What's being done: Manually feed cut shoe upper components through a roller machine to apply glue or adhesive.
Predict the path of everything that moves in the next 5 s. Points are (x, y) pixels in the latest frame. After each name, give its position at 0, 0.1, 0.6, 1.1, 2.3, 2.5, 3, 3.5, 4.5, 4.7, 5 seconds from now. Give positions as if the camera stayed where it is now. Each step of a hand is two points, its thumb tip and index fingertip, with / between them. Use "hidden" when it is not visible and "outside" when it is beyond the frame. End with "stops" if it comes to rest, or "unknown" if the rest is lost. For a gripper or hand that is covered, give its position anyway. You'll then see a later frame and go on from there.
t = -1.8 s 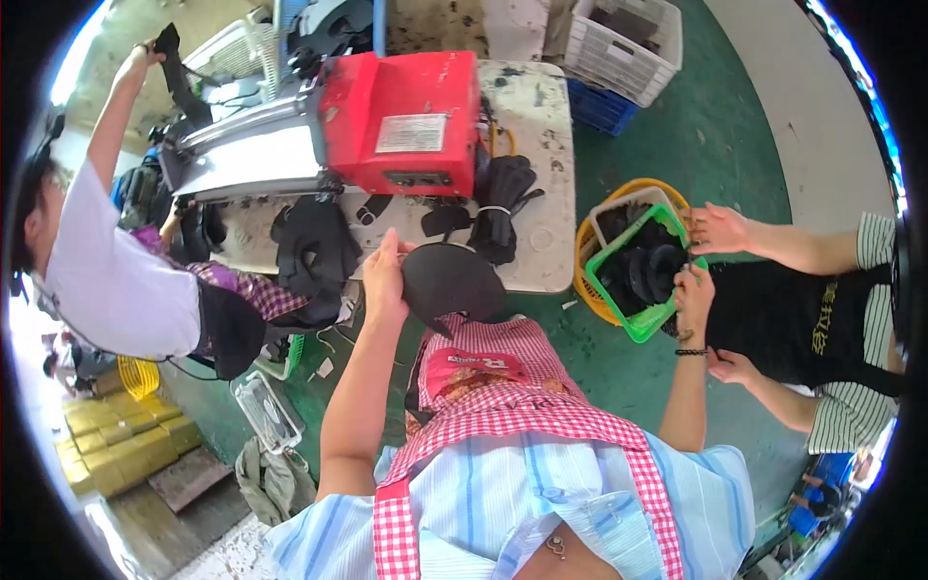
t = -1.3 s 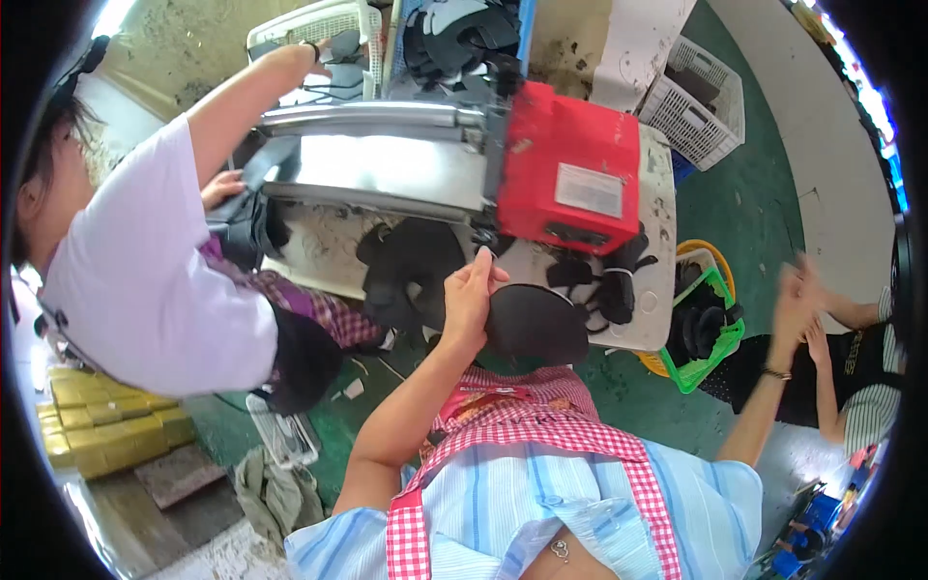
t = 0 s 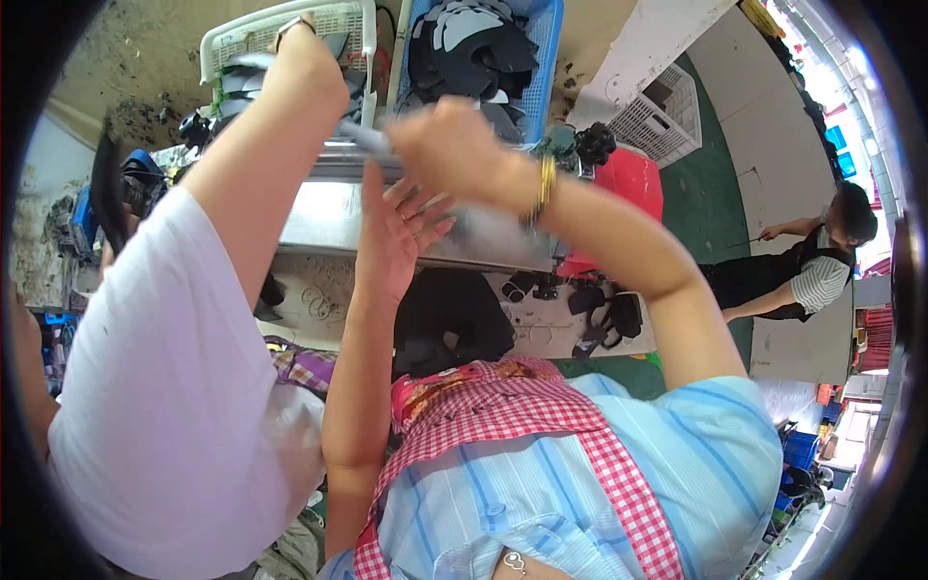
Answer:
black and grey U-shaped shoe upper: (371, 139) (384, 155) (413, 206) (465, 46) (483, 29) (483, 29) (483, 29) hidden hidden hidden hidden
black and grey U-shaped shoe upper: (450, 307) (450, 307) (450, 307) (450, 307) (403, 125) (393, 154) (412, 215) (478, 40) (487, 50) stops
black and grey U-shaped shoe upper: hidden hidden hidden hidden (457, 303) (457, 303) (457, 303) (457, 303) (440, 355) (387, 286) (394, 202)
left hand: (377, 175)/(419, 183) (371, 191)/(406, 190) (380, 252)/(399, 260) unknown
right hand: (408, 166)/(411, 152) (407, 217)/(411, 198) (375, 131)/(396, 133) (489, 19)/(484, 5) (405, 116)/(413, 109) (415, 182)/(413, 170) (397, 142)/(405, 142) (493, 17)/outside (484, 343)/(458, 266) (456, 186)/(439, 124) (390, 124)/(407, 117)

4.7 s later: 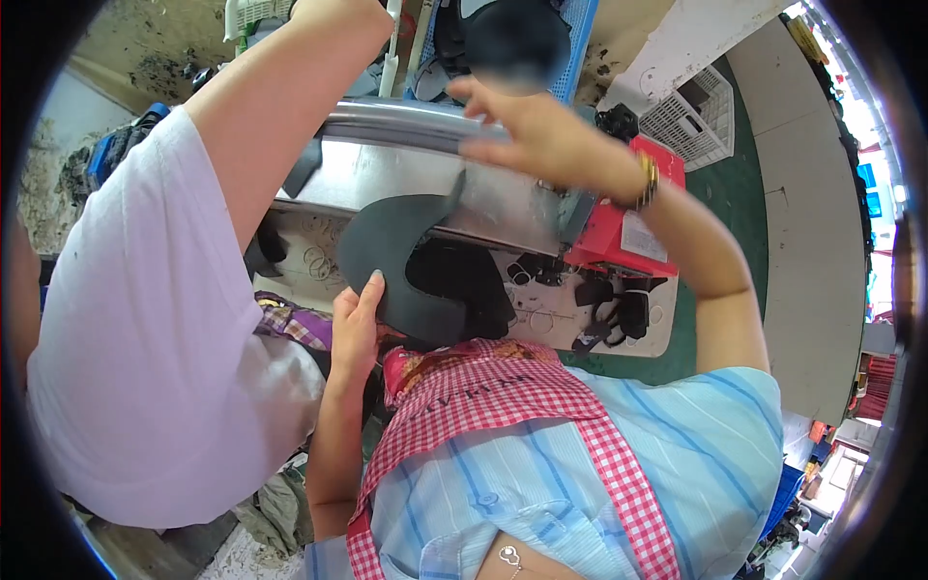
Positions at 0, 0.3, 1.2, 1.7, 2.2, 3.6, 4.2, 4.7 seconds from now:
black and grey U-shaped shoe upper: (384, 254) (401, 169) (425, 167) (488, 26) (488, 26) hidden hidden hidden
black and grey U-shaped shoe upper: (467, 284) (467, 284) (467, 284) (467, 284) (414, 244) (437, 74) (503, 14) (503, 14)
black and grey U-shaped shoe upper: hidden hidden hidden hidden hidden (458, 282) (449, 284) (430, 273)
left hand: (374, 273)/(392, 272) (381, 193)/(406, 205) (412, 253)/(404, 256) (435, 322)/(417, 317) (363, 248)/(346, 263) (434, 282)/(412, 271) (411, 315)/(408, 314) (396, 298)/(403, 278)
right hand: (462, 156)/(451, 92) (404, 90)/(425, 86) (423, 99)/(434, 92) outside (451, 69)/(441, 52) (451, 57)/(454, 47) (489, 132)/(465, 107) (450, 247)/(426, 236)

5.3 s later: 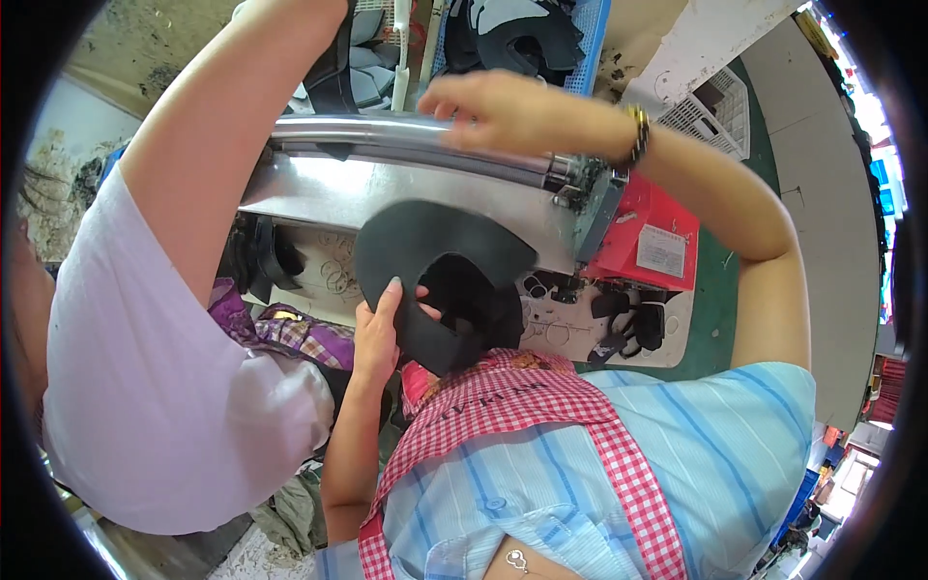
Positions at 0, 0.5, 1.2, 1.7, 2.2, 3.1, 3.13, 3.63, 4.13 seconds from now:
black and grey U-shaped shoe upper: (409, 255) (432, 99) (444, 177) (511, 15) (511, 15) (511, 15) (511, 15) hidden hidden
black and grey U-shaped shoe upper: hidden (461, 296) (461, 296) (444, 342) (409, 183) (408, 239) (415, 245) (437, 75) (520, 26)
black and grey U-shaped shoe upper: hidden hidden hidden (468, 293) (468, 293) (468, 293) (468, 293) (468, 293) (492, 347)
left hand: (398, 281)/(423, 291) (384, 200)/(433, 214) (398, 268)/(405, 296) (425, 344)/(422, 325) (372, 191)/(378, 220) (383, 230)/(390, 224) (388, 242)/(398, 236) (445, 296)/(421, 284) (456, 355)/(454, 340)
right hand: (449, 150)/(430, 116) (461, 96)/(458, 87) (445, 107)/(458, 101) outside (416, 106)/(445, 115) (433, 158)/(449, 130) (436, 139)/(452, 119) (462, 71)/(467, 60) outside

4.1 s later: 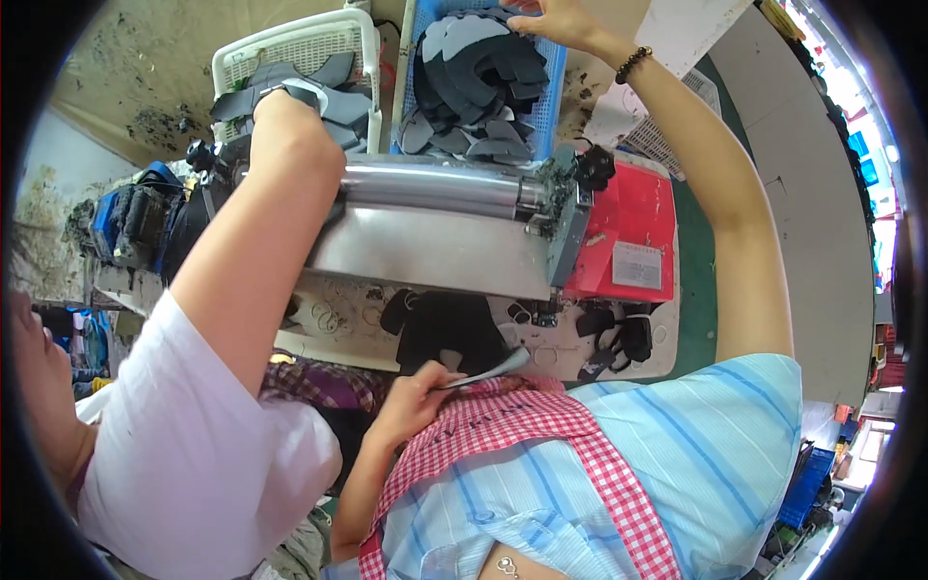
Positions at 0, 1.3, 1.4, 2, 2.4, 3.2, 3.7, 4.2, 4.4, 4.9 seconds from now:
black and grey U-shaped shoe upper: (478, 376) (404, 248) (401, 237) (473, 62) (473, 62) hidden hidden hidden hidden hidden
black and grey U-shaped shoe upper: (451, 325) (451, 325) (451, 325) (451, 325) (443, 353) (415, 113) (400, 257) (431, 108) (468, 58) hidden
left hand: (447, 385)/(444, 371) (380, 272)/(383, 274) (375, 269)/(384, 274) (438, 335)/(421, 320) (398, 356)/(404, 343) (393, 237)/(415, 237) (378, 265)/(388, 262) (436, 327)/(412, 307) (435, 337)/(421, 328) (419, 333)/(418, 322)
right hand: (513, 22)/(510, 6) (413, 147)/(435, 146) (413, 156)/(433, 154) (513, 17)/(527, 5) (475, 84)/(465, 65) (436, 111)/(429, 98) (405, 145)/(421, 140) (443, 67)/(444, 53) (478, 16)/outside (449, 124)/(430, 101)

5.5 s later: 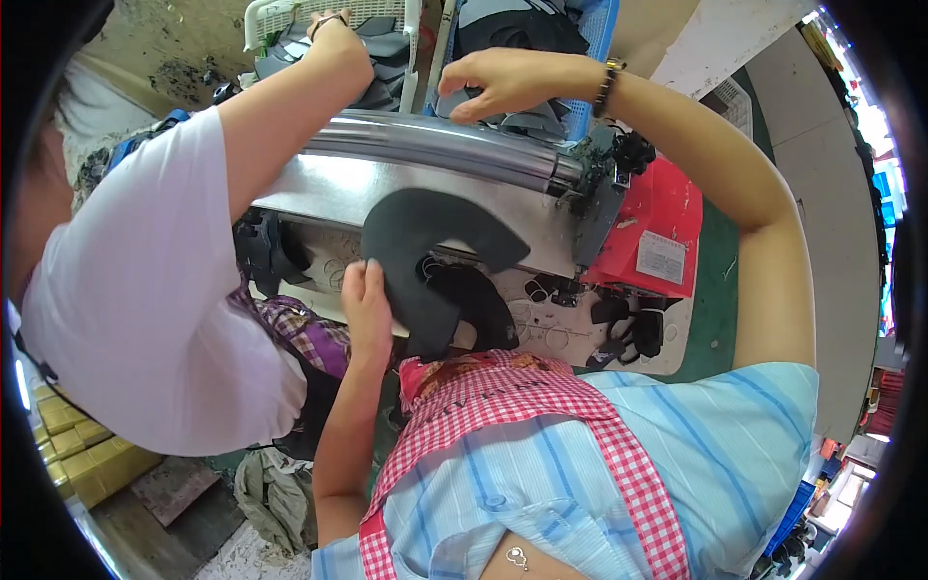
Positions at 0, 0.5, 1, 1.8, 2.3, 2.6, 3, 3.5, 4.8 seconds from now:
black and grey U-shaped shoe upper: (410, 239) (436, 130) (447, 192) (518, 16) (518, 16) (518, 16) (518, 16) hidden hidden
black and grey U-shaped shoe upper: (473, 297) (473, 297) (473, 297) (422, 237) (449, 131) (431, 61) (427, 209) (423, 204) (517, 15)
black and grey U-shaped shoe upper: hidden hidden hidden (467, 296) (467, 296) (467, 296) (467, 296) (467, 296) (477, 329)
left hand: (373, 256)/(382, 260) (418, 165)/(449, 176) (403, 229)/(418, 235) (394, 240)/(408, 247) (399, 207)/(420, 225) (382, 172)/(425, 172) (388, 229)/(401, 232) (414, 252)/(428, 259) (437, 340)/(434, 327)
right hand: (444, 115)/(444, 96) (445, 129)/(445, 109) (449, 100)/(470, 113) (466, 68)/(479, 56) (456, 102)/(482, 106) (443, 118)/(429, 90) (441, 108)/(463, 107) (440, 114)/(466, 127) outside

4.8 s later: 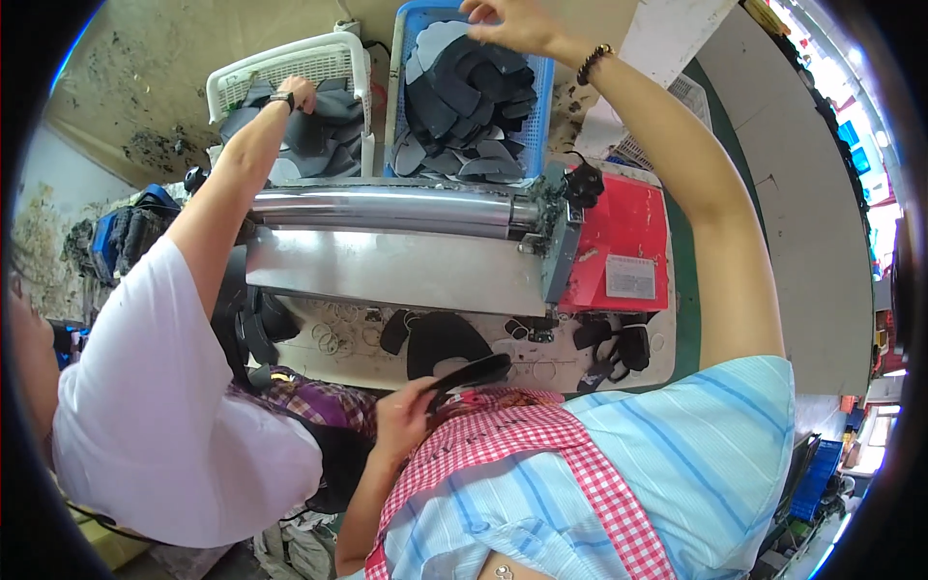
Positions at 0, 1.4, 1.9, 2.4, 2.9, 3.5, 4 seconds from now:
black and grey U-shaped shoe upper: (461, 377) (403, 291) (413, 140) (460, 68) (449, 71) stops
black and grey U-shaped shoe upper: (445, 338) (445, 338) (445, 338) (416, 334) (390, 271) (380, 254) (416, 256)
left hand: (426, 391)/(421, 380) (367, 297)/(380, 288) (432, 363)/(407, 365) (408, 397)/(391, 393) (378, 305)/(346, 290) (374, 264)/(390, 247) (383, 292)/(394, 284)
right hand: (471, 32)/(471, 4) (409, 174)/(420, 167) (432, 116)/(430, 105) (467, 67)/(463, 43) (385, 175)/(395, 163) (379, 232)/(391, 196) (392, 196)/(398, 198)

